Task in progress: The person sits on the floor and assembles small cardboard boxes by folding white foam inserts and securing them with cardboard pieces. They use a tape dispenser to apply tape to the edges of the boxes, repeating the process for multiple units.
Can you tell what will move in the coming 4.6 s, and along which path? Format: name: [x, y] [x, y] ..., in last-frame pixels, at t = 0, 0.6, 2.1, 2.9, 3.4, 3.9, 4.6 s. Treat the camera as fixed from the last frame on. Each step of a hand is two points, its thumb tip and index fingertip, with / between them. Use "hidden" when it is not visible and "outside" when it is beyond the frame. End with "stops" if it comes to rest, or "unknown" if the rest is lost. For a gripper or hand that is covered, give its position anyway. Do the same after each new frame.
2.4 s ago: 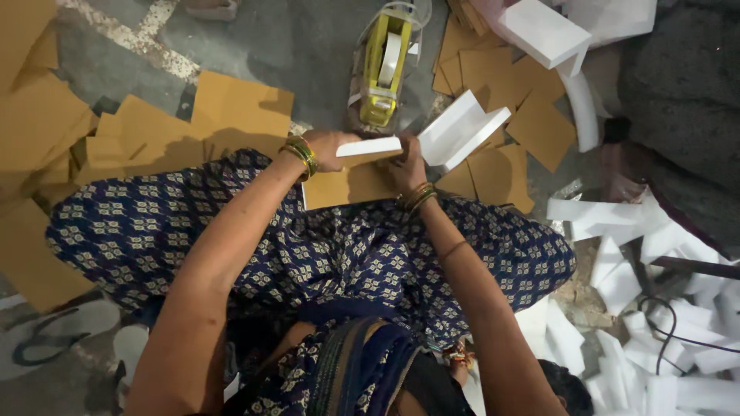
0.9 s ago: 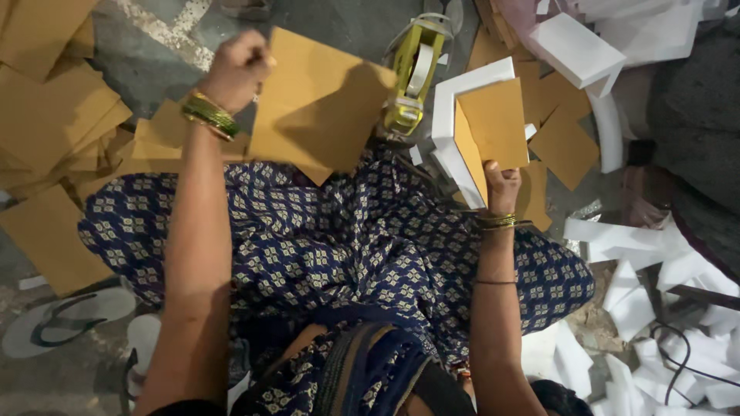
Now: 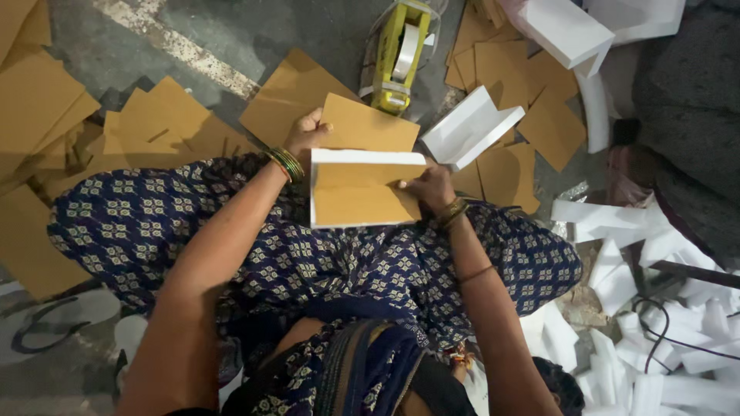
folded white foam insert: [367, 158] [373, 137] [363, 149] [364, 142] [353, 139] [349, 145] [348, 138]
small creased brown cardboard piece: [365, 193] [370, 171] [355, 179] [355, 170] [357, 180] stops
left hand: [330, 126]/[337, 114] [345, 149]/[344, 111] [339, 168]/[338, 140] [330, 114]/[330, 123] [381, 158]/[376, 128] [368, 160]/[379, 138] [377, 157]/[383, 131]
right hand: [401, 183]/[406, 168] [404, 170]/[407, 159] [388, 174]/[389, 157] [380, 162]/[383, 146] [372, 163]/[379, 150] [418, 136]/[413, 115] [386, 181]/[385, 182]

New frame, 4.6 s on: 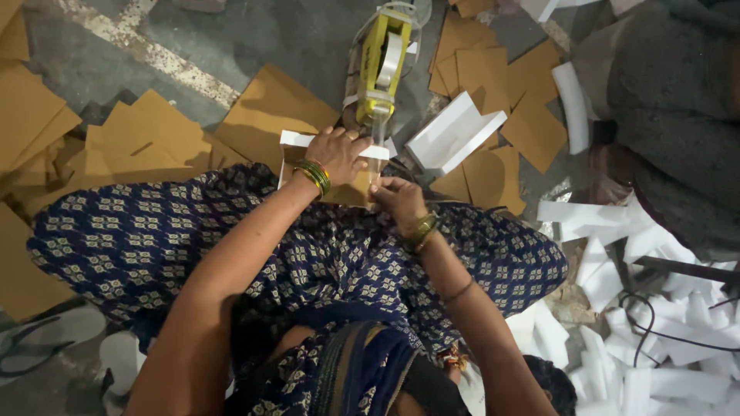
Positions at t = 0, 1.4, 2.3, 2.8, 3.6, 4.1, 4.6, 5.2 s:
folded white foam insert: [334, 147] [334, 157] [381, 158] [386, 157] [391, 153] [385, 150] [385, 157] [382, 163]
small creased brown cardboard piece: [345, 188] [344, 195] [366, 187] [373, 188] [388, 183] [382, 187] stops
left hand: [364, 164]/[369, 139] [361, 180]/[359, 143] [345, 148]/[348, 131] [348, 148]/[354, 130] [360, 154]/[357, 131] [366, 157]/[365, 135] [360, 159]/[351, 140] [357, 170]/[359, 144]
right hand: [373, 188]/[373, 189] [384, 172]/[379, 160] [411, 177]/[415, 158] [393, 105]/[393, 103] [359, 167]/[359, 164] [377, 121]/[375, 123] [366, 129]/[371, 130] [364, 151]/[361, 148]

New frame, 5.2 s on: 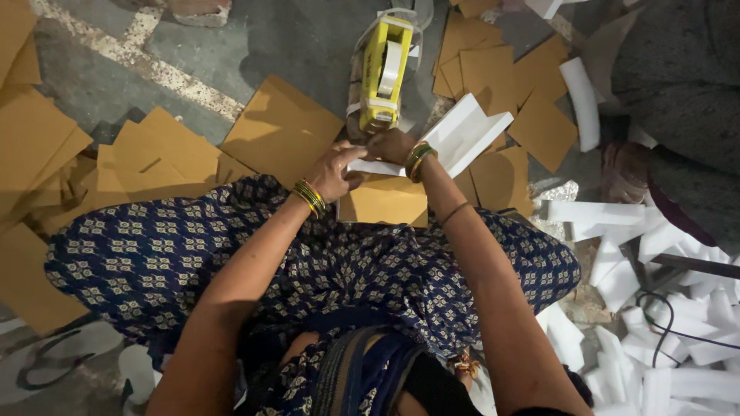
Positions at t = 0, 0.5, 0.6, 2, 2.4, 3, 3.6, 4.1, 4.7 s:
folded white foam insert: [387, 170] [392, 174] [398, 174] [347, 163] [344, 158] [338, 156] [341, 156] [378, 162] [395, 162]
small creased brown cardboard piece: [386, 198] [391, 203] [387, 209] [359, 199] [355, 202] [352, 194] [346, 196] [367, 195] [385, 190]
left hand: [362, 179]/[363, 152] [365, 185]/[367, 165] [362, 192]/[368, 171] [376, 169]/[381, 161] [373, 174]/[374, 162] [360, 166]/[365, 141] [371, 177]/[367, 149] [345, 179]/[342, 149] [348, 161]/[360, 137]
right hand: [369, 158]/[366, 155] [367, 146]/[369, 154] [356, 185]/[357, 159] [396, 114]/[395, 111] [381, 196]/[382, 194] [392, 135]/[391, 139] [384, 183]/[381, 160] [392, 179]/[397, 154] [401, 112]/[402, 103]

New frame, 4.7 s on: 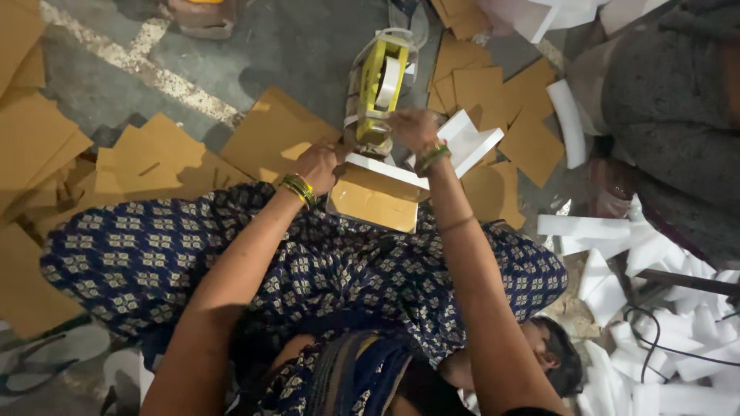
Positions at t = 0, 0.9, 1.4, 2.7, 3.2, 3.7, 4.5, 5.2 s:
folded white foam insert: [385, 171] [385, 174] [385, 174] [373, 174] [383, 187] [371, 176] [382, 177] [458, 74]
left hand: [340, 170]/[351, 147] [343, 171]/[344, 154] [342, 173]/[343, 151] [344, 177]/[344, 160] [334, 166]/[348, 154] [330, 169]/[337, 157] [352, 191]/[345, 168] [281, 169]/[265, 134]
right hand: [391, 124]/[391, 115] [349, 193]/[348, 189] [342, 189]/[339, 185] [361, 151]/[364, 152] [363, 149]/[367, 155] [350, 155]/[350, 139] [417, 205]/[413, 185] [439, 153]/[444, 122]

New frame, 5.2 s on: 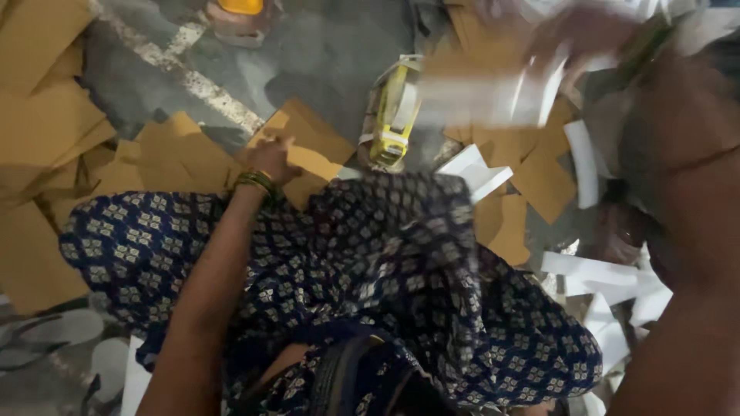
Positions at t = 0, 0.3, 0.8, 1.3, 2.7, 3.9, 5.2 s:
square brown cardboard sheet: [301, 147] [301, 147] [300, 153] [325, 98] [337, 165] hidden hidden
folded white foam insert: [475, 172] [475, 172] [457, 182] [444, 149] [336, 219] [354, 200] [375, 182]
small creased brown cardboard piece: [493, 125] [493, 125] [493, 125] [493, 125] [493, 125] [493, 125] [523, 102]
left hand: [302, 174]/[291, 138] [288, 179]/[271, 140] [291, 167]/[259, 131] [298, 125]/[289, 95] [299, 184]/[307, 181] [332, 195]/[330, 173] [362, 188]/[363, 169]
right hand: [458, 175]/[466, 146] [421, 134]/[438, 114] [474, 185]/[516, 157] [483, 144]/[482, 141] [351, 209]/[340, 184] [392, 203]/[388, 180] [542, 111]/[535, 111]

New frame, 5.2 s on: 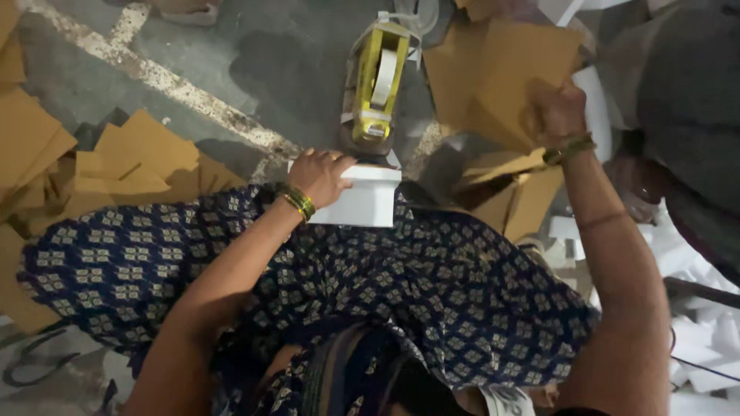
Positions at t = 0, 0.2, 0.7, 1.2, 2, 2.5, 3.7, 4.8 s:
folded white foam insert: [353, 194] [360, 198] [311, 223] [360, 186] [367, 190] [354, 190] [337, 189] [326, 186]
small creased brown cardboard piece: [523, 83] [475, 108] [358, 226] [345, 227] [355, 228] [340, 227] [338, 232] [330, 232]
left hand: [350, 186]/[350, 165] [346, 185]/[343, 169] [352, 188]/[360, 173] [357, 191]/[372, 174] [358, 207]/[365, 181] [292, 156]/[327, 167] [360, 202]/[375, 183] [365, 203]/[356, 179]
right hand: [549, 84]/[541, 84] [488, 157]/[486, 145] [358, 242]/[348, 221] [350, 248]/[345, 218] [425, 169]/[398, 178] [416, 180]/[395, 188] [382, 132]/[381, 132] [402, 184]/[400, 188]

